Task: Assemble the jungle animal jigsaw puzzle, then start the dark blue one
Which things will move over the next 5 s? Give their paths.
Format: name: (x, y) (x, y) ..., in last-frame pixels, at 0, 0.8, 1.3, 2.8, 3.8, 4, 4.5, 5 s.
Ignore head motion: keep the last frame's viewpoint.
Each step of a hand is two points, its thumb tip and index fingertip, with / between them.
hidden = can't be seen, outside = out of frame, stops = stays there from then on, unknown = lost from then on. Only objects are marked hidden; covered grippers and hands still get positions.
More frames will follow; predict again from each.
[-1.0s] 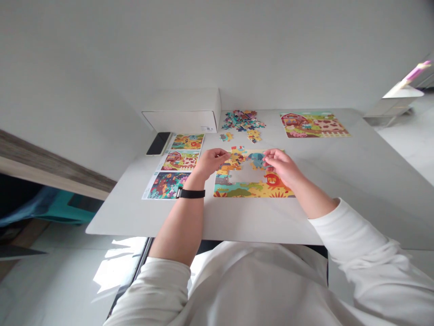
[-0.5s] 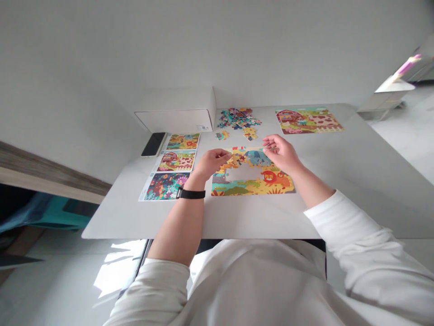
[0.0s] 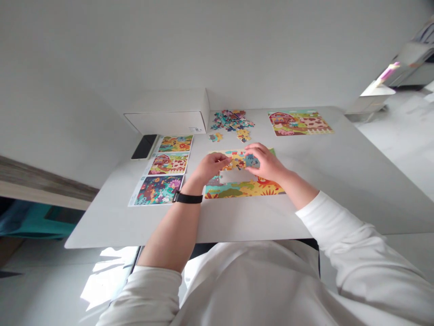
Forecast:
orange and yellow puzzle piece: (237, 158) (244, 149) (231, 160) stops
left hand: (233, 162)/(228, 165) (220, 150)/(217, 150) (221, 160)/(222, 157) (225, 168)/(230, 166) (225, 167)/(229, 165) (221, 164)/(226, 160) (219, 163)/(222, 159) (231, 169)/(236, 167)
right hand: (247, 167)/(244, 158) (252, 156)/(247, 148) (243, 164)/(238, 160) (245, 166)/(240, 162) (252, 162)/(242, 165) (263, 156)/(251, 156) (270, 155)/(260, 156) (266, 158)/(257, 161)

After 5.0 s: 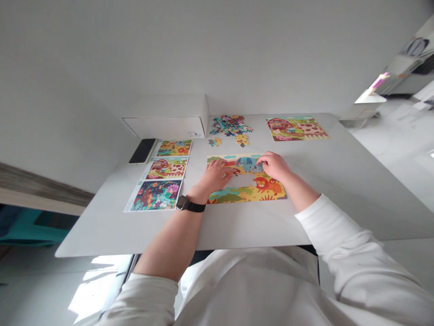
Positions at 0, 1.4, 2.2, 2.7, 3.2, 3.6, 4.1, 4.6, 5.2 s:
yellow and teal puzzle piece: (215, 142) (215, 142) (215, 142) (215, 142) (215, 142) (216, 144) (216, 144) (218, 142) (238, 145)
left hand: (230, 174)/(235, 172) (205, 161)/(210, 156) (205, 161)/(208, 156) (203, 160)/(206, 155) (202, 159)/(203, 154) (203, 159)/(204, 153) (203, 159)/(204, 153) (204, 160)/(204, 152) (211, 158)/(213, 154)
right hand: (265, 163)/(256, 166) (266, 163)/(258, 166) (265, 153)/(258, 153) (232, 143)/(229, 140) (208, 151)/(216, 141) (219, 151)/(221, 145) (216, 152)/(218, 144) (220, 150)/(218, 138) (238, 147)/(238, 135)

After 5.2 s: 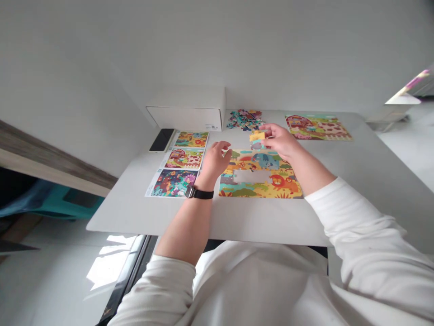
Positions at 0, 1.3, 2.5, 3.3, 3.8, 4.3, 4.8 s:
yellow and teal puzzle piece: (257, 139) (251, 164) (250, 167) (243, 170) (236, 175) stops
left hand: (228, 151)/(230, 147) (247, 158)/(241, 162) (247, 161)/(241, 164) (228, 158)/(224, 160) (229, 170)/(224, 166) (230, 174)/(223, 168) (232, 179)/(225, 167)
right hand: (257, 141)/(257, 129) (258, 170)/(256, 160) (258, 174)/(256, 167) (253, 177)/(249, 173) (247, 180)/(242, 175) stops

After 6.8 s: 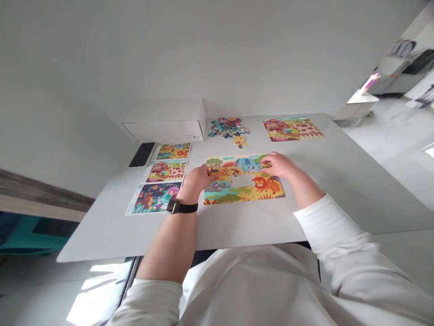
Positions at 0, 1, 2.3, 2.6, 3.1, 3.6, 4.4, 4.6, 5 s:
yellow puzzle piece with white animal: (239, 139) (239, 139) (237, 144) (236, 144) (243, 143) (245, 167) (242, 167) (242, 167) (247, 162)
left hand: (218, 177)/(209, 175) (215, 164)/(212, 164) (211, 162)/(209, 158) (211, 163)/(209, 158) (214, 163)/(212, 159) (236, 168)/(232, 174) (239, 169)/(231, 175) (239, 169)/(232, 174) (234, 167)/(230, 169)
right hand: (262, 170)/(260, 164) (266, 159)/(265, 156) (239, 151)/(241, 143) (234, 152)/(239, 144) (246, 151)/(240, 133) (251, 175)/(242, 155) (250, 176)/(244, 162) (250, 175)/(244, 162) (258, 168)/(253, 155)

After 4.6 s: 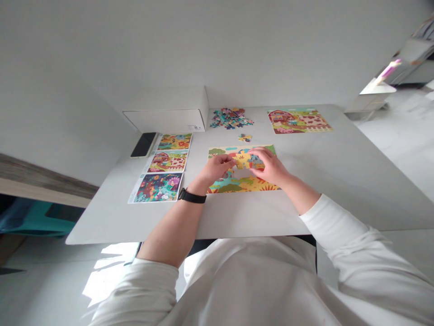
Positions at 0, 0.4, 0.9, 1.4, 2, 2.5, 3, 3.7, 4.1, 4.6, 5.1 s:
yellow puzzle piece with white animal: (243, 159) (249, 154) (251, 154) (248, 161) (247, 169) (248, 170) (248, 170) (249, 169) (238, 170) stops
left hand: (240, 161)/(233, 166) (235, 159)/(231, 161) (234, 160)/(231, 159) (234, 165)/(235, 161) (240, 178)/(244, 171) (243, 184)/(247, 177) (244, 184)/(247, 179) (243, 181)/(247, 176) (224, 158)/(227, 152) stops
right hand: (251, 168)/(245, 154) (260, 161)/(255, 147) (261, 160)/(257, 146) (257, 166)/(253, 156) (256, 176)/(251, 171) (257, 176)/(252, 172) (257, 175)/(251, 173) (261, 171)/(253, 175) (265, 158)/(259, 158) (254, 140)/(254, 135) (248, 143)/(249, 136)

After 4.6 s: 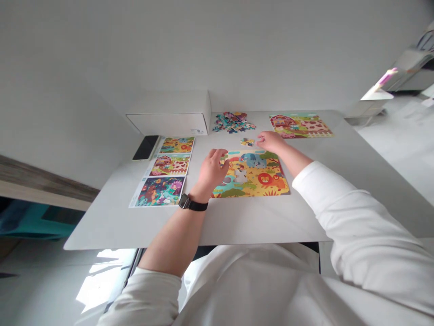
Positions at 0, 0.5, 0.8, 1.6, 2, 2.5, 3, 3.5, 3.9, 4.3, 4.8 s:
yellow puzzle piece with dark patch: (248, 142) (248, 141) (257, 136) (267, 159) (259, 166) (252, 168) (247, 162) (245, 163) (247, 165) (246, 167) (251, 173)
left hand: (225, 161)/(227, 155) (226, 161)/(228, 154) (227, 162)/(230, 155) (230, 161)/(232, 157) (238, 162)/(237, 161) (244, 172)/(243, 171) (241, 166)/(236, 166) (241, 166)/(235, 166) (243, 168)/(237, 168) (235, 175)/(238, 158) (234, 180)/(237, 165)
right hand: (256, 144)/(256, 139) (250, 147)/(251, 140) (257, 139)/(262, 133) (267, 160)/(269, 155) (256, 165)/(256, 160) (250, 170)/(250, 164) (252, 167)/(255, 159) (253, 170)/(252, 157) (253, 171)/(249, 161) (253, 172)/(249, 163) (250, 178)/(244, 171)

